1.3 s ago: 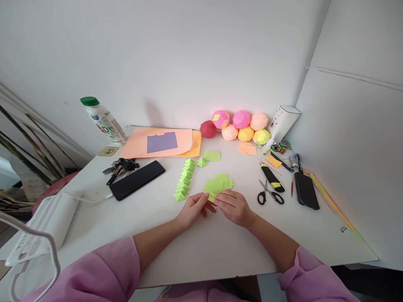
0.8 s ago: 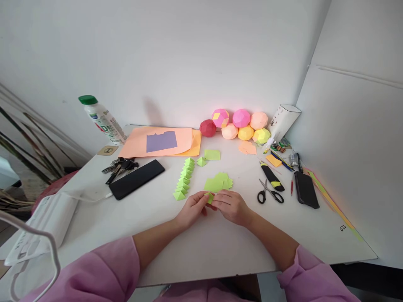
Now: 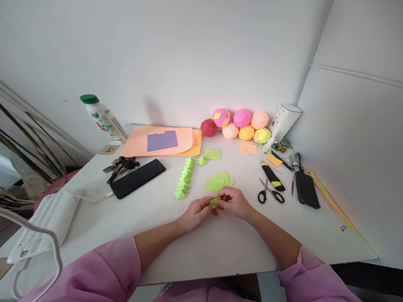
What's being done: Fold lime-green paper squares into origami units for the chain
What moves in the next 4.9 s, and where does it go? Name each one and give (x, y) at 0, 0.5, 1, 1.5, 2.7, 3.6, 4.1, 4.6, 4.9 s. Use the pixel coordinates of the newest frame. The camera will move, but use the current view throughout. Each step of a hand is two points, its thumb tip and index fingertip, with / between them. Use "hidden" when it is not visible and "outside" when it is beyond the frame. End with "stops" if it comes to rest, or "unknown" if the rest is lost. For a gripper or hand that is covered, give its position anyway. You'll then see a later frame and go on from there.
lime-green folded origami unit: (213, 202) (213, 203) (213, 201) (215, 199) (213, 195) (212, 194) (213, 194) (215, 198) (214, 198)
left hand: (213, 205)/(222, 202) (214, 207)/(217, 191) (216, 205)/(219, 199) (216, 202)/(212, 208) (214, 198)/(211, 206) (213, 197)/(215, 192) (214, 199)/(215, 192) (215, 203)/(217, 194) (214, 202)/(217, 195)
right hand: (215, 202)/(216, 202) (215, 202)/(213, 200) (216, 200)/(217, 203) (218, 204)/(215, 200) (218, 199)/(217, 194) (217, 200)/(216, 201) (217, 197)/(218, 191) (216, 204)/(222, 205) (217, 205)/(223, 207)

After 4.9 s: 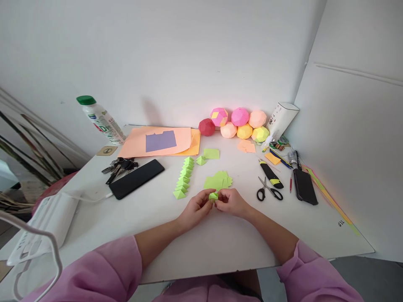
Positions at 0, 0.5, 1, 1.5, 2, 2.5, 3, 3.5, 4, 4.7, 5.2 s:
left hand: (214, 200)/(216, 193) (213, 201)/(217, 193) (214, 202)/(214, 189) (209, 191)/(206, 197) (213, 195)/(212, 195) (214, 199)/(213, 190) (214, 199)/(215, 194) (214, 201)/(216, 194) (213, 200)/(216, 193) (151, 178)/(151, 167) (148, 180)/(150, 164)
right hand: (217, 203)/(223, 204) (220, 205)/(223, 208) (215, 197)/(217, 196) (216, 206)/(213, 201) (216, 201)/(215, 201) (216, 197)/(217, 198) (215, 200)/(218, 188) (218, 203)/(215, 193) stops

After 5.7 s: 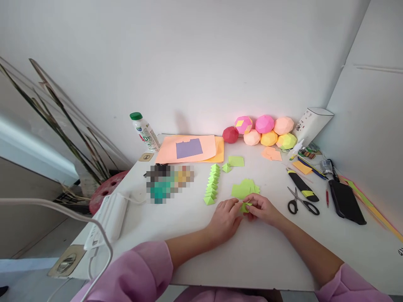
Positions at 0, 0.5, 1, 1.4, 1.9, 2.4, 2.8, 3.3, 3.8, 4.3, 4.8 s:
lime-green folded origami unit: (246, 207) (241, 210) (238, 202) (237, 201) (234, 199) (228, 192) (230, 195) (231, 195) (244, 211) (249, 196) (228, 171)
left hand: (240, 218)/(244, 205) (243, 215)/(241, 213) (242, 210)/(237, 210) (242, 212)/(239, 211) (242, 212)/(240, 211) (238, 209)/(242, 208) (239, 212)/(244, 209) (237, 204)/(238, 210) (238, 207)/(236, 212) (244, 225)/(250, 220) (259, 240)/(260, 216)
right hand: (245, 206)/(244, 204) (244, 208)/(243, 210) (247, 207)/(243, 206) (247, 205)/(243, 207) (247, 207)/(242, 208) (250, 208)/(245, 209) (255, 210)/(250, 210) (246, 208)/(246, 212) (246, 218)/(245, 217) (247, 193)/(244, 196) (231, 173)/(230, 176)

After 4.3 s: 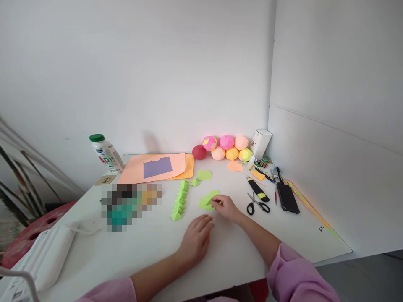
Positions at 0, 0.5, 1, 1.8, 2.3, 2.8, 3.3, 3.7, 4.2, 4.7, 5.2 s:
lime-green folded origami unit: (210, 202) (194, 183) stops
lime-green paper square: hidden hidden (211, 200) (221, 189) (214, 198) (208, 212) (209, 209) stops
left hand: (208, 232)/(214, 226) (222, 243)/(224, 221) (222, 243)/(224, 222) (209, 208)/(212, 206) (208, 207)/(211, 208) (208, 205)/(208, 215) (203, 202)/(209, 207) (211, 208)/(209, 213) stops
right hand: (212, 202)/(210, 205) (199, 186)/(198, 189) (211, 206)/(210, 196) (222, 194)/(216, 196) (215, 204)/(213, 208) (214, 219)/(210, 204) (213, 207)/(212, 209) (212, 207)/(211, 202) (212, 207)/(214, 210) stops

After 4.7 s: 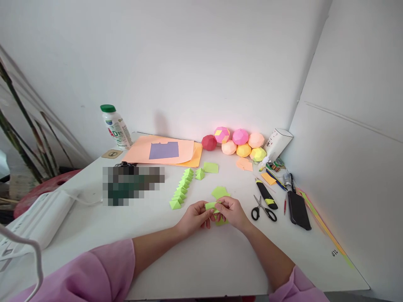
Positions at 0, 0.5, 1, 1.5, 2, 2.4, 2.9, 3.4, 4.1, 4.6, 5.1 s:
lime-green paper square: (212, 206) (211, 204) (212, 206) (211, 209) (210, 208) (210, 207) (221, 195) (214, 204) (212, 204) stops
left hand: (215, 209)/(211, 212) (214, 208)/(210, 212) (217, 213)/(213, 218) (216, 214)/(209, 218) (215, 213)/(209, 216) (214, 213)/(210, 216) (211, 204)/(208, 208) (212, 203)/(207, 210) (211, 204)/(211, 202) stops
right hand: (216, 204)/(216, 208) (215, 204)/(217, 207) (215, 207)/(216, 209) (216, 216)/(212, 206) (224, 203)/(221, 196) (214, 211)/(211, 204) (226, 199)/(222, 192) (218, 204)/(216, 204) (216, 207)/(213, 205) stops

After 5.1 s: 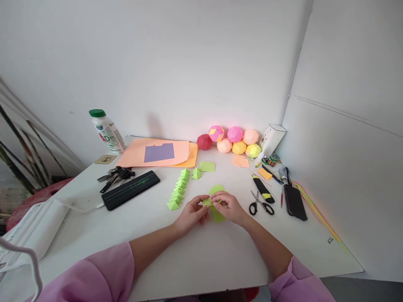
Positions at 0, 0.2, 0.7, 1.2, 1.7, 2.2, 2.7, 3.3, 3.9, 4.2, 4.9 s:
left hand: (210, 204)/(210, 199) (211, 206)/(210, 198) (211, 206)/(210, 198) (211, 203)/(210, 198) (211, 203)/(211, 203) (209, 199)/(206, 207) (209, 199)/(205, 208) (212, 204)/(209, 207) (212, 204)/(210, 206) (212, 205)/(210, 208) (213, 206)/(210, 212)
right hand: (214, 203)/(211, 204) (214, 204)/(210, 204) (214, 206)/(210, 204) (213, 208)/(210, 203) (216, 203)/(211, 201) (214, 205)/(213, 203) (210, 213)/(208, 205) (212, 205)/(213, 203) (213, 203)/(216, 197) (213, 204)/(216, 196) (212, 205)/(214, 192)

